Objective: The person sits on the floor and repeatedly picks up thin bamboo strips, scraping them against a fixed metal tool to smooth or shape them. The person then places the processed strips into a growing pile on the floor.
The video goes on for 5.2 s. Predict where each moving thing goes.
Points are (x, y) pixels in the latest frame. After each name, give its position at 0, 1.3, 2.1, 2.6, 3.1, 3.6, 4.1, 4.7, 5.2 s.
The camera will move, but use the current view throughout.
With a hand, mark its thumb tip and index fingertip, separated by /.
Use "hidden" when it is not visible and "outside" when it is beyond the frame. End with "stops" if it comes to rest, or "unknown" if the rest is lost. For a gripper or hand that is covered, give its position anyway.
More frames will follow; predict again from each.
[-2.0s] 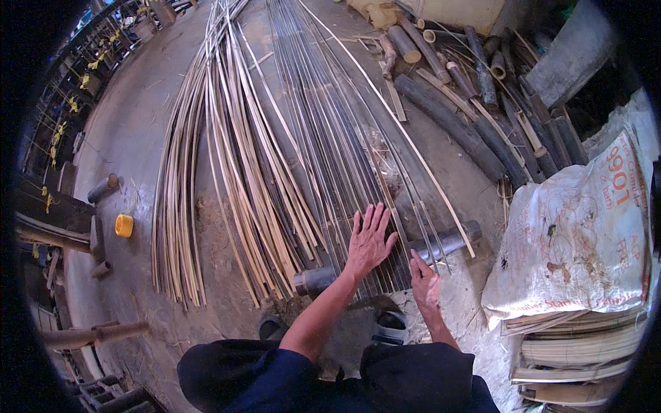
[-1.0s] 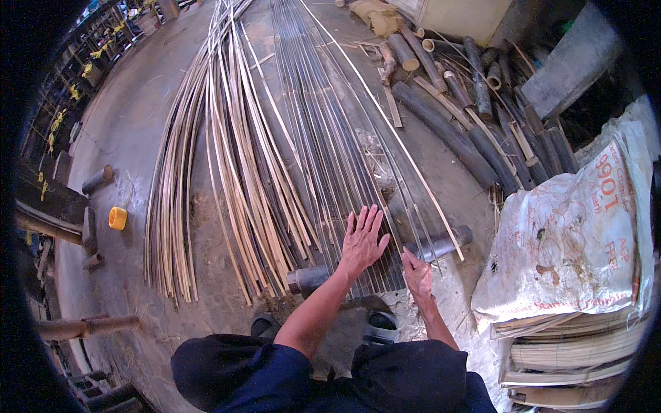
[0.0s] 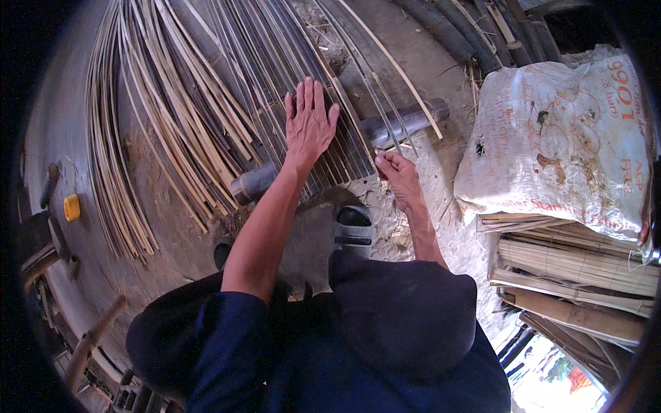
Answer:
dark bamboo strip: (330, 77) (308, 40) (301, 43) (297, 39) (313, 60) (328, 80) (332, 78) (316, 58) (316, 58)
dark bamboo strip: (364, 77) (364, 77) (364, 77) (364, 77) (364, 77) (364, 77) (364, 77) (355, 60) (324, 13)
left hand: (334, 106)/(316, 81) (323, 110)/(315, 85) (325, 114)/(317, 90) (324, 110)/(309, 85) (327, 107)/(308, 84) (327, 106)/(311, 83) (332, 108)/(319, 82) (347, 115)/(345, 92) (354, 116)/(341, 88)
right hand: (375, 160)/(373, 157) (361, 141)/(359, 143) (352, 163)/(352, 147) (354, 148)/(353, 134) (352, 156)/(351, 142) (363, 175)/(356, 183) (382, 165)/(374, 168) (389, 164)/(390, 166) (383, 132)/(383, 141)

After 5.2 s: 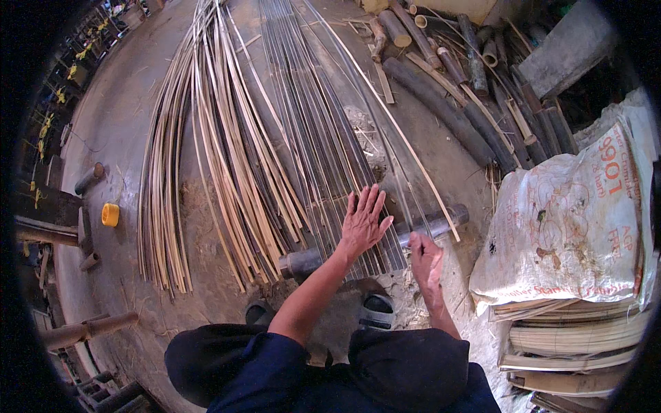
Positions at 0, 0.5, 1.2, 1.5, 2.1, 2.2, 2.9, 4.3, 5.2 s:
dark bamboo strip: (376, 129) (362, 137) (372, 161) (381, 176) (372, 161) (372, 161) (372, 161) hidden hidden
dark bamboo strip: (384, 129) (384, 129) (384, 129) (384, 129) (396, 162) (393, 159) (397, 107) (327, 103) (326, 98)
left hand: (390, 218)/(382, 192) (390, 218)/(378, 189) (387, 217)/(385, 193) (388, 215)/(387, 191) (391, 214)/(388, 192) (389, 215)/(384, 192) (395, 218)/(390, 193) (346, 141)/(352, 144) (553, 346)/(591, 298)
right hand: (412, 234)/(412, 241) (405, 234)/(405, 224) (406, 240)/(406, 230) (409, 257)/(406, 257) (424, 234)/(431, 235) (417, 232)/(419, 239) (415, 248)/(413, 255) (412, 299)/(414, 302) (412, 293)/(414, 295)

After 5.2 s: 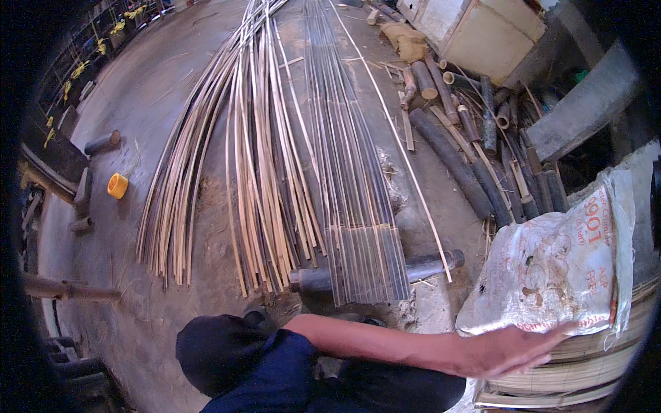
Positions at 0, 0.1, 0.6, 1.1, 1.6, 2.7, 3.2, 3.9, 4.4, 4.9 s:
dark bamboo strip: (371, 137) (371, 136) (371, 134) (380, 152) (387, 155) (402, 218) (401, 225) (400, 234) stops
left hand: (538, 353)/(568, 311) (543, 353)/(579, 310) (395, 140)/(395, 142) (393, 241)/(390, 223) (399, 260)/(398, 237) (395, 255)/(401, 237) (389, 249)/(389, 230) (386, 248)/(385, 227) stops
right hand: (407, 320)/(408, 323) (407, 319)/(408, 322) (397, 325)/(399, 326) (410, 273)/(410, 277) (408, 267)/(410, 255) (409, 291)/(405, 292) (404, 292)/(405, 291) stops

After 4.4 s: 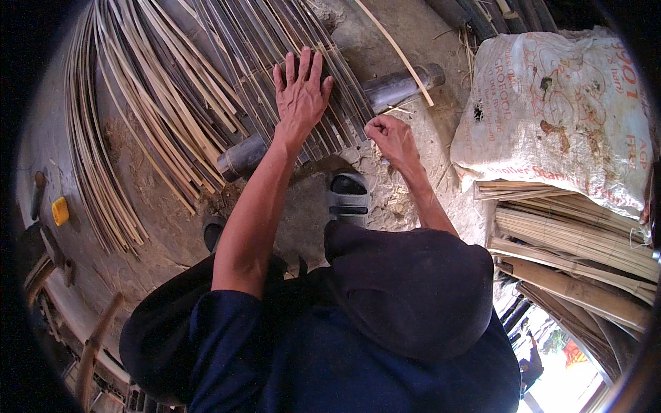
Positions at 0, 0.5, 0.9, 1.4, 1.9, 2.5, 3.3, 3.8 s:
dark bamboo strip: (337, 57) (337, 55) (325, 36) (317, 26) (321, 28) (332, 48) (316, 27) (316, 27)
bamboo strip with one pale side: (399, 50) (399, 50) (399, 50) (399, 50) (399, 50) (399, 50) (399, 50) outside
left hand: (330, 78)/(320, 54) (336, 80)/(319, 53) (333, 80)/(318, 54) (333, 82)/(319, 54) (337, 80)/(319, 54) (335, 80)/(318, 53) (344, 85)/(340, 59) (362, 90)/(343, 61)
right hand: (369, 128)/(371, 126) (368, 127)/(372, 128) (377, 125)/(375, 123) (358, 115)/(356, 106) (360, 115)/(358, 105) (372, 142)/(363, 146) (401, 115)/(415, 104) (406, 96)/(410, 96)

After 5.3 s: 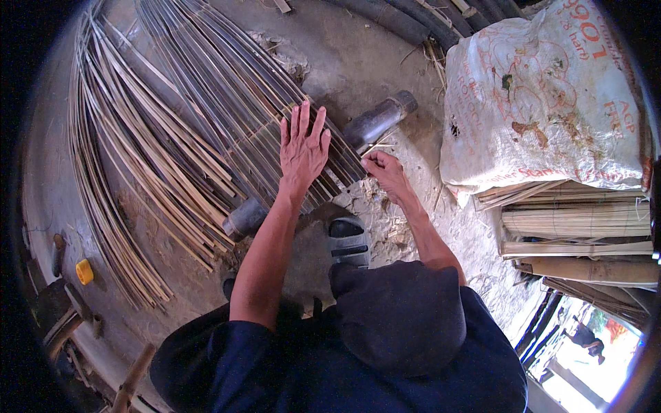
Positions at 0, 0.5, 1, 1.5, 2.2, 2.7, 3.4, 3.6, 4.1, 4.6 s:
bamboo strip with one pale side: (295, 85) (295, 98) (300, 105) (304, 96) (249, 64) (260, 68) (305, 96) (303, 97) (301, 94) (135, 57)
left hand: (326, 132)/(322, 108) (319, 129)/(300, 107) (320, 128)/(302, 106) (321, 130)/(309, 107) (324, 133)/(312, 110) (321, 130)/(298, 106) (322, 133)/(305, 110) (324, 133)/(304, 110) (328, 131)/(317, 107) (299, 117)/(280, 93)
right hand: (363, 162)/(363, 162) (359, 165)/(362, 162) (360, 166)/(364, 162) (368, 158)/(369, 156) (347, 153)/(349, 152) (349, 149)/(345, 136) (367, 175)/(361, 181) (372, 170)/(366, 176) (370, 167)/(365, 172) (333, 144)/(342, 121)

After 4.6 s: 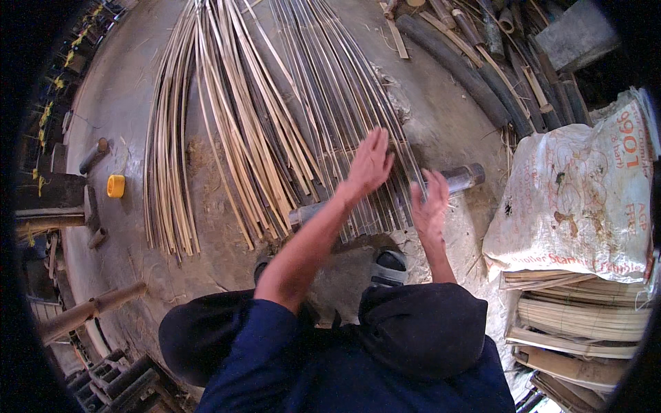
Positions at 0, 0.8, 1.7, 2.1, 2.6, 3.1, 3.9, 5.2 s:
pale bamboo strip: hidden (238, 57) (186, 65) (169, 83) (158, 95) hidden hidden hidden
pale bamboo strip: hidden hidden hidden hidden hidden hidden (260, 61) (224, 58)
left hand: (391, 153)/(381, 127) (323, 162)/(326, 161) (207, 170)/(223, 174) (182, 163)/(193, 166) (163, 173)/(170, 179) (217, 164)/(211, 157) (281, 158)/(298, 167) (243, 107)/(261, 119)
right hand: (411, 187)/(424, 171) (334, 177)/(345, 150) (336, 176)/(348, 149) (336, 176)/(347, 148) (337, 176)/(347, 149) (342, 173)/(349, 148) stops

